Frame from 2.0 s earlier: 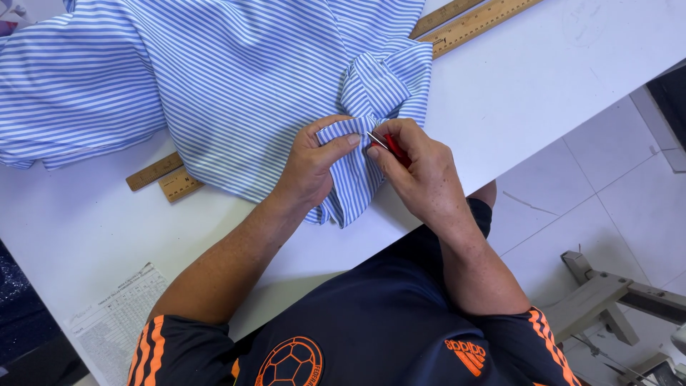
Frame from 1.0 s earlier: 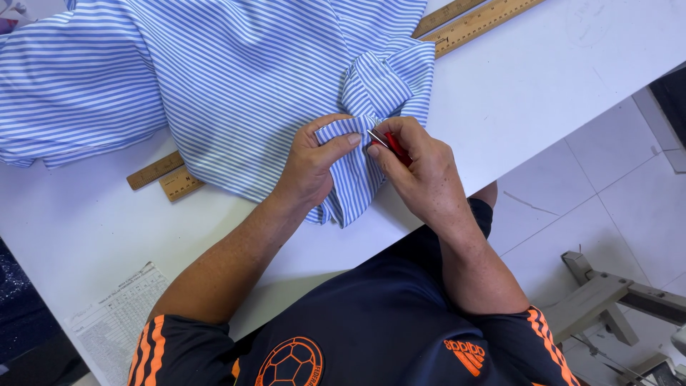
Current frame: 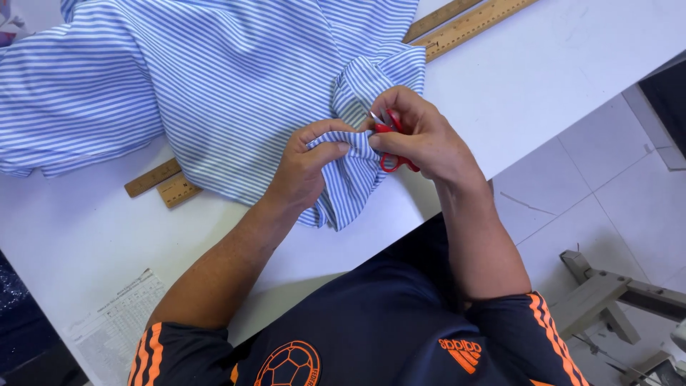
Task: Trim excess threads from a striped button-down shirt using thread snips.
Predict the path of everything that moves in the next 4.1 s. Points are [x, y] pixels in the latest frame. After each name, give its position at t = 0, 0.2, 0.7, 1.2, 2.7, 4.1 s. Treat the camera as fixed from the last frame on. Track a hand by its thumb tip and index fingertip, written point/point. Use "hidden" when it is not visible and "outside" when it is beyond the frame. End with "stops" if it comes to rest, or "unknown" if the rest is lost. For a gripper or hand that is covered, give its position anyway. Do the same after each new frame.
blue and white striped shirt: [241, 89] [243, 90] [234, 90] [237, 88] [228, 77] [233, 82]
small red-handled scissors: [391, 142] [396, 131] [396, 126] [384, 149] [379, 139] [388, 121]
left hand: [351, 147]/[355, 130] [352, 149]/[355, 130] [353, 141]/[348, 132] [356, 138]/[350, 126] [359, 128]/[352, 121] [360, 137]/[354, 126]
right hand: [369, 138]/[374, 113] [375, 130]/[379, 105] [379, 130]/[383, 107] [363, 151]/[366, 129] [361, 139]/[366, 111] [369, 125]/[371, 91]

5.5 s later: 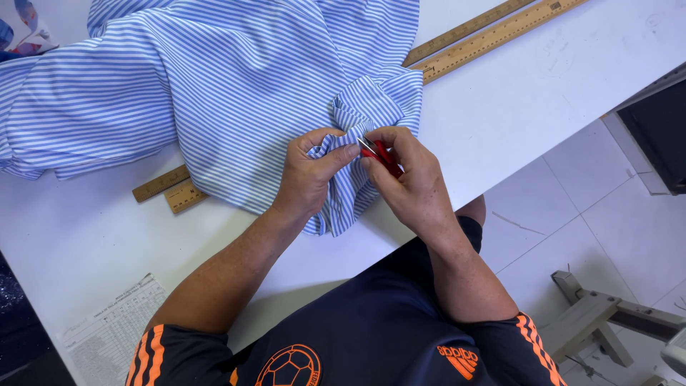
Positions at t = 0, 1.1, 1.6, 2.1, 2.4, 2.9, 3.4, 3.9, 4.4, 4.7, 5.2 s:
small red-handled scissors: [384, 159] [386, 168] [395, 173] [395, 141] [393, 134] [387, 162] [385, 164] [385, 164] [384, 163] [383, 165] [386, 177]
right hand: [366, 160]/[370, 135] [374, 162]/[375, 134] [388, 166]/[381, 137] [375, 143]/[378, 110] [374, 139]/[374, 105] [369, 161]/[368, 136] [365, 161]/[367, 137] [367, 161]/[369, 137] [365, 160]/[367, 135] [366, 164]/[371, 137] [371, 165]/[374, 140]

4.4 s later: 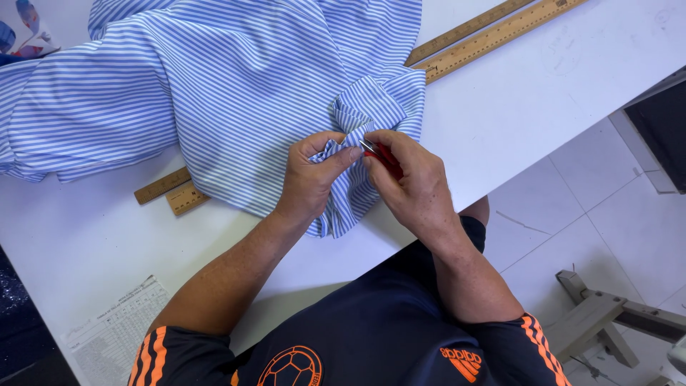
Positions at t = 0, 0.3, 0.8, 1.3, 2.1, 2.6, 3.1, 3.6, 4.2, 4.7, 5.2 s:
small red-handled scissors: [385, 161] [384, 163] [386, 175] [394, 180] [394, 146] [395, 135] [388, 163] [387, 161] [386, 177] [400, 177] [398, 167]
left hand: [359, 149]/[358, 139] [362, 150]/[361, 145] [364, 150]/[361, 146] [364, 154]/[363, 147] [357, 165]/[359, 139] [355, 154]/[360, 146] [358, 152]/[362, 142] [358, 152]/[362, 146] [365, 161]/[367, 156] [364, 163]/[363, 165] [362, 161]/[365, 154]
right hand: [365, 158]/[368, 133] [366, 162]/[371, 135] [372, 163]/[374, 138] [381, 166]/[379, 139] [377, 154]/[371, 109] [379, 140]/[382, 101] [370, 161]/[371, 138] [368, 160]/[371, 137] [374, 160]/[388, 129] [387, 162]/[395, 129] [370, 156]/[373, 145]

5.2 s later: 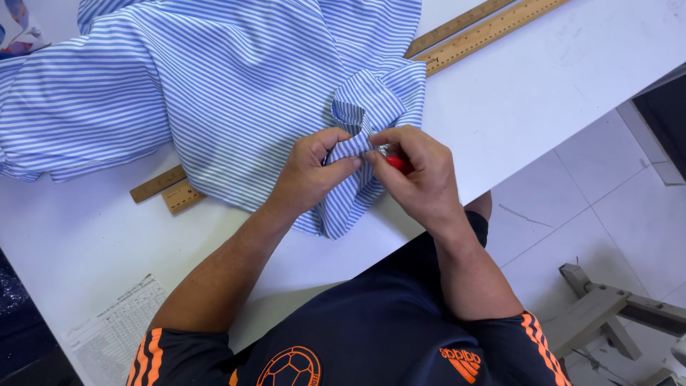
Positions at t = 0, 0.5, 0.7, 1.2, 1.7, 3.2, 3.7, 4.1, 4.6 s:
small red-handled scissors: [397, 162] [398, 158] [398, 159] [413, 133] [487, 3] [388, 167] [382, 168] stops
left hand: [360, 157]/[363, 149] [358, 153]/[362, 145] [356, 152]/[360, 144] [360, 151]/[357, 141] [333, 144]/[338, 141] [352, 162]/[360, 147] [349, 167]/[360, 147] [347, 164]/[358, 149] [348, 160]/[358, 147]
right hand: [368, 152]/[370, 140] [379, 144]/[372, 147] [375, 145]/[373, 136] [395, 115]/[393, 115] [484, 0]/outside [367, 172]/[374, 147] [361, 175]/[370, 150] stops

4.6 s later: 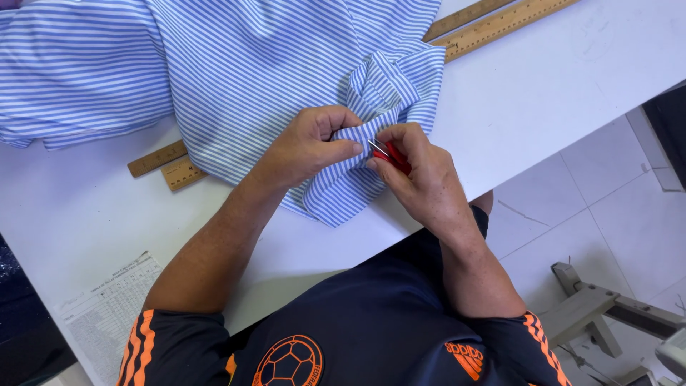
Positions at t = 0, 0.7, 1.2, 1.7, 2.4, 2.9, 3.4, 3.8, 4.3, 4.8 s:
small red-handled scissors: [392, 157] [391, 158] [387, 161] [407, 153] [395, 155] [396, 153] [392, 171] [405, 173] [396, 156] [396, 156]
left hand: [362, 147]/[373, 134] [359, 149]/[372, 140] [362, 146]/[370, 144] [362, 145]/[375, 140] [362, 145]/[377, 134] [364, 149]/[374, 146] [362, 147]/[365, 154] [362, 148]/[364, 154] [365, 148]/[379, 144] [362, 149]/[379, 142]
right hand: [374, 160]/[382, 134] [372, 164]/[382, 137] [378, 160]/[381, 133] [391, 146]/[397, 118] [377, 155]/[382, 133] [378, 155]/[387, 131] [379, 160]/[384, 132] [390, 159]/[395, 131] [376, 160]/[382, 136] [377, 158]/[381, 134]

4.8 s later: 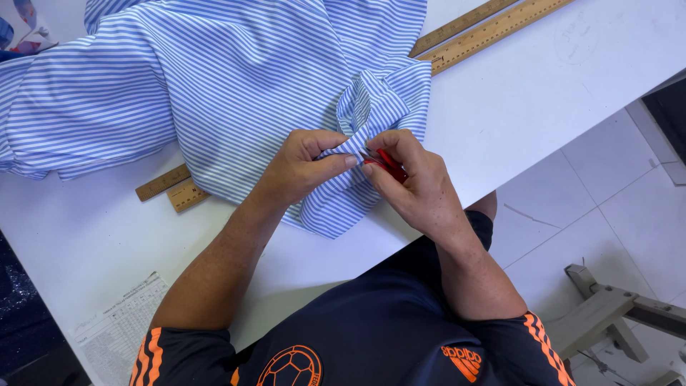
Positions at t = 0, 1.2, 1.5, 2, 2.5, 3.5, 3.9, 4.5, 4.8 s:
small red-handled scissors: [388, 164] [391, 180] [401, 157] [402, 149] [397, 162] [387, 163] [386, 163] [381, 169] [383, 168]
left hand: [355, 159]/[371, 152] [358, 159]/[350, 175] [359, 163]/[360, 174] [354, 158]/[363, 156] [355, 153]/[363, 141] [354, 155]/[366, 142] [355, 155]/[368, 142] [356, 156]/[366, 150] [355, 155]/[363, 154]
right hand: [369, 166]/[372, 144] [378, 165]/[385, 135] [384, 164]/[398, 115] [377, 154]/[377, 98] [383, 162]/[386, 132] [373, 165]/[378, 133] [372, 166]/[377, 131] [369, 167]/[381, 127] [371, 164]/[384, 121]

